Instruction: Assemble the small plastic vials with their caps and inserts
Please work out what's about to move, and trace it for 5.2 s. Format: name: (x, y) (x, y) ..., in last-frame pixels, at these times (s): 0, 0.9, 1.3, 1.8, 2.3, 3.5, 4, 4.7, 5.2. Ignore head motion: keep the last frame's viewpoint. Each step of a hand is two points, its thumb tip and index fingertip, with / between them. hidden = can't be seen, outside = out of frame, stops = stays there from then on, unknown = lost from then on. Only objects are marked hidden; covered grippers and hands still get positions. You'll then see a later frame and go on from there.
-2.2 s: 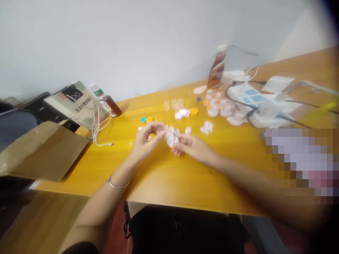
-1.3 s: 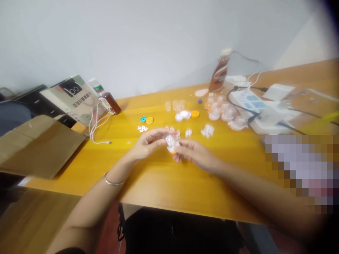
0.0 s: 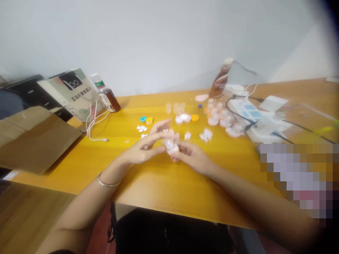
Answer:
clear white and orange plastic vial: (172, 147) (175, 148) (172, 143) (173, 142) (173, 141) (213, 120) (214, 116) hidden hidden
left hand: (168, 148)/(175, 137) (170, 144)/(170, 144) (173, 150)/(173, 147) (174, 147)/(174, 143) (174, 144)/(171, 143) (178, 152)/(180, 143) (178, 155)/(182, 147) (141, 120)/(145, 119) (133, 125)/(137, 124)
right hand: (171, 154)/(167, 150) (173, 152)/(172, 154) (175, 150)/(171, 155) (178, 144)/(172, 149) (173, 148)/(171, 146) (213, 124)/(218, 119) (214, 122)/(217, 118) (192, 134)/(188, 130) (187, 140)/(181, 134)

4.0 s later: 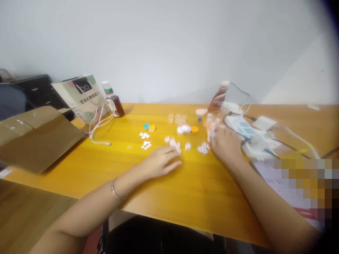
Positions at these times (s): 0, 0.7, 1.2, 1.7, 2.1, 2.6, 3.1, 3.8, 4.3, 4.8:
teal plastic disc: (146, 127) (146, 127) (146, 127) (146, 127) (146, 127) (146, 127) (146, 127) (146, 127) (144, 127) (167, 149)
small white plastic disc: (141, 134) hidden hidden (140, 133) hidden hidden hidden (165, 157) stops
left hand: (180, 163)/(183, 156) (147, 127)/(150, 127) (136, 131)/(140, 130) (141, 133)/(142, 134) (166, 162)/(167, 164) (161, 158)/(164, 160) (162, 158)/(165, 158) (145, 130)/(146, 129) (145, 128)/(144, 129) (165, 154)/(166, 155)
right hand: (213, 136)/(216, 131) (193, 145)/(188, 140) (188, 150)/(182, 144) (186, 152)/(182, 145) stops

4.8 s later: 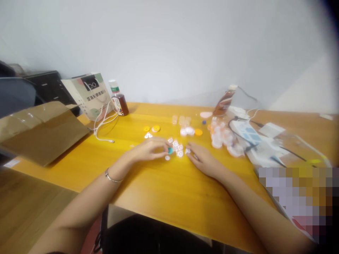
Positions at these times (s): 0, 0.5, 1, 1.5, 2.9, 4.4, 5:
teal plastic disc: (170, 150) (168, 158) (177, 153) (175, 157) (171, 164) stops
left hand: (168, 155)/(168, 156) (167, 158)/(168, 158) (175, 155)/(175, 156) (136, 141)/(136, 142) (168, 162)/(170, 163) (171, 163)/(173, 163) (172, 163)/(174, 164)
right hand: (188, 155)/(184, 147) (188, 155)/(185, 147) (179, 158)/(176, 149) (174, 161)/(173, 152) (171, 168)/(168, 165) (172, 167)/(171, 163) (172, 167)/(172, 164)

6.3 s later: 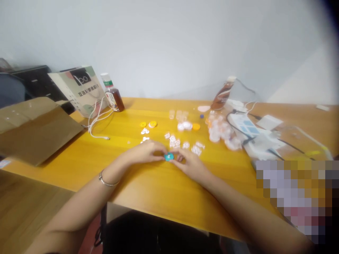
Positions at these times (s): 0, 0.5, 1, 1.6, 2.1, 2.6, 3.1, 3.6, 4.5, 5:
left hand: (164, 159)/(169, 157) (166, 161)/(171, 160) (166, 160)/(171, 159) (162, 159)/(169, 158) (162, 161)/(170, 159) (161, 163)/(170, 160) (166, 158)/(166, 159) (167, 155)/(168, 156) (144, 141)/(144, 140) (143, 142)/(142, 143)
right hand: (172, 160)/(169, 155) (172, 160)/(170, 157) (173, 160)/(169, 157) (172, 160)/(168, 157) (173, 160)/(166, 158) (173, 160)/(166, 160) (172, 161)/(166, 161) (171, 160)/(166, 159) (168, 157)/(168, 151) (168, 158)/(165, 149)

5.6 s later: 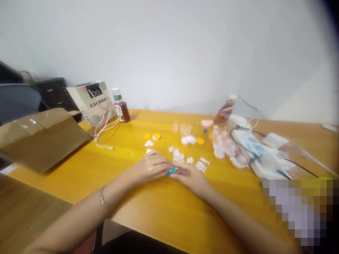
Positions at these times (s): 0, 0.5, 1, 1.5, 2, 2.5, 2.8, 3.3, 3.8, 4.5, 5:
small white plastic insert: (157, 159) (170, 168) (170, 169) (171, 168) (171, 168) (171, 171) (170, 170) (173, 167) stops
small white plastic insert: hidden hidden hidden hidden hidden hidden hidden (149, 152) (148, 151) (170, 167) (171, 167)
left hand: (168, 170)/(171, 169) (166, 173)/(168, 173) (164, 175)/(168, 174) (166, 172)/(170, 171) (170, 167)/(171, 164) (171, 169)/(171, 170) (170, 170)/(172, 171) (148, 157)/(148, 156) (148, 156)/(146, 159) (166, 174)/(169, 176) (165, 174)/(170, 175)
right hand: (171, 175)/(167, 164) (172, 176)/(169, 166) (173, 177)/(170, 166) (173, 174)/(175, 168) (172, 177)/(174, 172) (171, 178)/(173, 174) (171, 178)/(174, 172) (173, 175)/(171, 164) stops

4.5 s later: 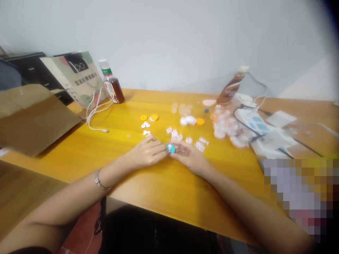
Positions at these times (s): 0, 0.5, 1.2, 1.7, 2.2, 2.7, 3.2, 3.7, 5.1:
round white plastic cap: (189, 119) (189, 119) (189, 119) (189, 119) (179, 123) (167, 129) (165, 141) (167, 143) (170, 150)
left hand: (163, 154)/(166, 156) (162, 155)/(168, 155) (162, 147)/(167, 145) (164, 135)/(166, 132) unknown

